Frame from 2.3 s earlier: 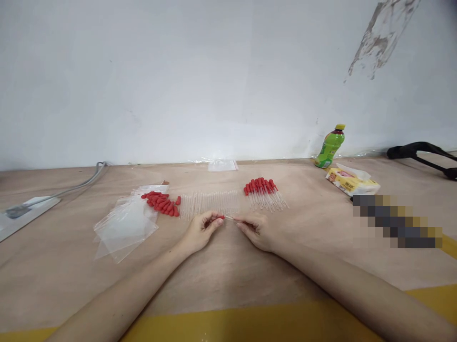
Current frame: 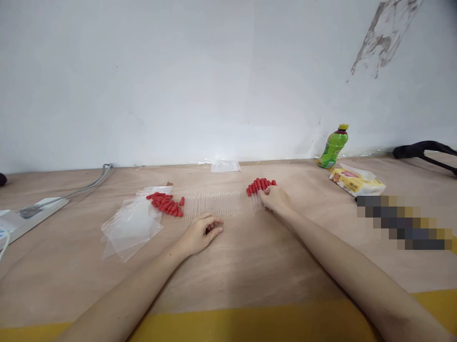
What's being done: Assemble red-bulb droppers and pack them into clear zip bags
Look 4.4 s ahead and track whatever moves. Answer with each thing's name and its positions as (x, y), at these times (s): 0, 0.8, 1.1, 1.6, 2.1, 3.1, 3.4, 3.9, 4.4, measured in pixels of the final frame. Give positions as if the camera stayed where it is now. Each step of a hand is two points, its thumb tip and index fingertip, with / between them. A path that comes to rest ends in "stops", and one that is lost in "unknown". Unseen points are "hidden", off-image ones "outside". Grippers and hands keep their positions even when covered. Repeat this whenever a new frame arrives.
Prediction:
red rubber bulb: hidden hidden (154, 201) (219, 211) (224, 219) (224, 224) (225, 229) (224, 229) (245, 187)
clear dropper tube: hidden hidden (243, 200) (250, 210) (240, 220) (242, 222) (243, 227) (240, 229) (251, 203)
left hand: (221, 228)/(224, 224) (187, 196)/(183, 199) (184, 196)/(178, 201) (218, 211)/(218, 210) (227, 223)/(230, 221) (229, 228)/(232, 225) (230, 233)/(233, 231) (229, 232)/(232, 231) (222, 226)/(225, 219)
right hand: (261, 191)/(264, 200) (240, 199)/(243, 199) (245, 198)/(247, 202) (254, 211)/(252, 211) (245, 224)/(242, 225) (249, 223)/(246, 224) (246, 227)/(244, 229) (241, 229)/(240, 232) (250, 194)/(252, 204)

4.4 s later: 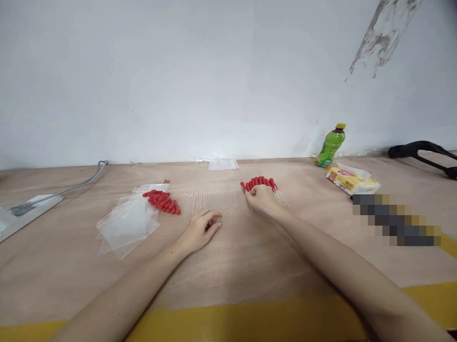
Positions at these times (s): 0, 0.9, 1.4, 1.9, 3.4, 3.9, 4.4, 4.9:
red rubber bulb: hidden hidden (152, 191) (214, 210) (222, 226) (221, 229) (251, 180) (272, 185)
clear dropper tube: hidden hidden (248, 205) (246, 209) (239, 225) (238, 227) (260, 191) (277, 199)
left hand: (220, 223)/(223, 217) (196, 198)/(197, 199) (159, 189)/(152, 192) (214, 211)/(214, 207) (228, 229)/(230, 228) (228, 232)/(231, 230) (219, 227)/(222, 219) (219, 228)/(223, 223)
right hand: (247, 192)/(250, 202) (237, 198)/(238, 198) (251, 205)/(248, 205) (250, 211)/(247, 211) (243, 223)/(243, 226) (238, 225)/(239, 232) (261, 194)/(261, 198) (269, 190)/(272, 191)

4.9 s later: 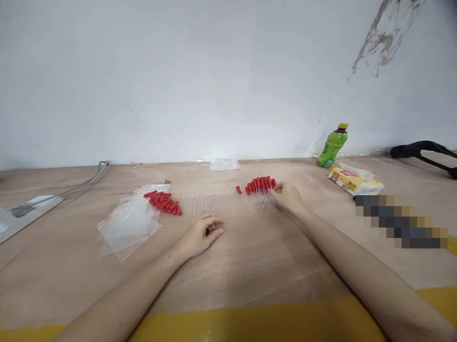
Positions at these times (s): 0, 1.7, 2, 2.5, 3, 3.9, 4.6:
red rubber bulb: hidden hidden (220, 229) (224, 223) (225, 232) (224, 229) (244, 188)
clear dropper tube: hidden (252, 211) (246, 222) (240, 224) (242, 229) (241, 230) (247, 201)
right hand: (271, 190)/(274, 192) (258, 216)/(251, 214) (252, 225)/(250, 226) (245, 229)/(243, 230) (248, 228)/(242, 230) (244, 230)/(243, 233) (248, 192)/(252, 195)

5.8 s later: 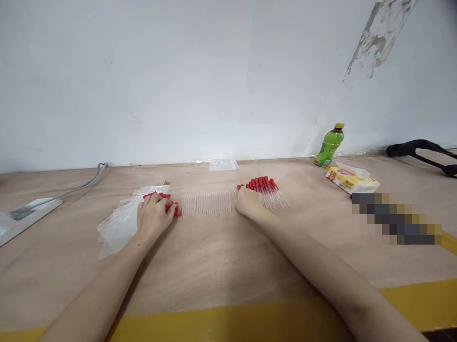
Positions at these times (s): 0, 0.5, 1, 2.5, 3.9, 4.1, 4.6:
red rubber bulb: (169, 206) (216, 228) (223, 224) (223, 232) (242, 188) hidden hidden
clear dropper tube: (236, 200) (252, 210) (239, 223) (240, 230) (246, 202) hidden hidden
left hand: (175, 204)/(171, 207) (214, 230)/(219, 226) (227, 228)/(228, 226) (230, 236)/(231, 234) (218, 231)/(220, 227) (217, 229)/(217, 226) (183, 211)/(175, 214)
right hand: (237, 196)/(241, 196) (258, 214)/(253, 211) (243, 229)/(241, 229) (247, 230)/(244, 233) (242, 193)/(248, 198) (232, 199)/(236, 200) (235, 199)/(237, 201)

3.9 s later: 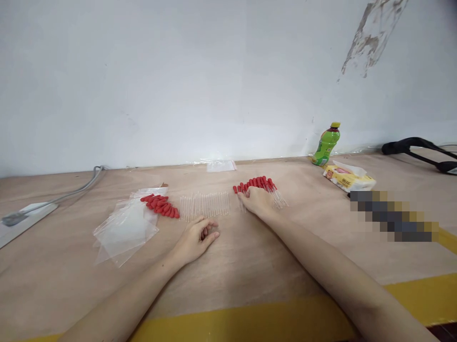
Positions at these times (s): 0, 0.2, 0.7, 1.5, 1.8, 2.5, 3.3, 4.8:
red rubber bulb: hidden (176, 213) (174, 213) (221, 232) (222, 226) (223, 234) (225, 238) hidden
clear dropper tube: hidden hidden (230, 202) (242, 225) (239, 226) (240, 230) (241, 236) hidden
left hand: (217, 233)/(219, 228) (215, 230)/(216, 227) (181, 213)/(173, 217) (224, 232)/(228, 233) (225, 230)/(227, 229) (230, 236)/(231, 238) (230, 241)/(233, 239) (179, 209)/(175, 213)
right hand: (240, 194)/(246, 198) (230, 199)/(234, 201) (233, 199)/(235, 202) (248, 228)/(245, 229) (246, 231)/(243, 232) (245, 231)/(240, 233) (241, 237)/(240, 242) (238, 197)/(238, 198)

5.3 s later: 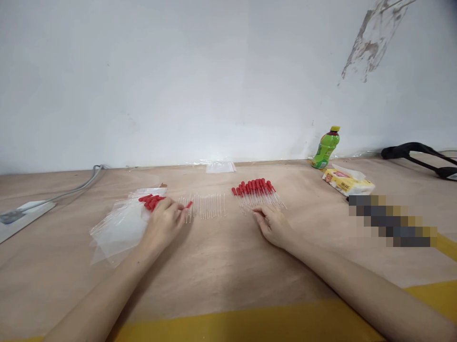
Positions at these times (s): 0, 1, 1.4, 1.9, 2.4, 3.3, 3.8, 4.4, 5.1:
red rubber bulb: (188, 206) (221, 231) (219, 229) (220, 238) (221, 244) (250, 188) hidden hidden hidden
clear dropper tube: (252, 211) (236, 231) (234, 230) (236, 234) (236, 242) (254, 202) hidden hidden hidden
red rubber bulb: hidden hidden hidden hidden hidden hidden hidden (165, 207) (217, 234)
clear dropper tube: hidden hidden hidden hidden hidden (223, 205) (223, 206) (248, 213) (244, 222)
left hand: (186, 211)/(185, 213) (225, 233)/(228, 235) (224, 232)/(226, 234) (226, 241)/(229, 240) (227, 246)/(229, 246) (217, 235)/(219, 233) (214, 232)/(216, 231) (167, 206)/(162, 210) (220, 233)/(224, 231)
right hand: (256, 215)/(252, 215) (242, 233)/(237, 234) (243, 233)/(238, 235) (244, 235)/(238, 237) (239, 241)/(242, 250) (249, 190)/(252, 199) (226, 200)/(229, 202) (250, 214)/(251, 216) (250, 226)/(247, 226)

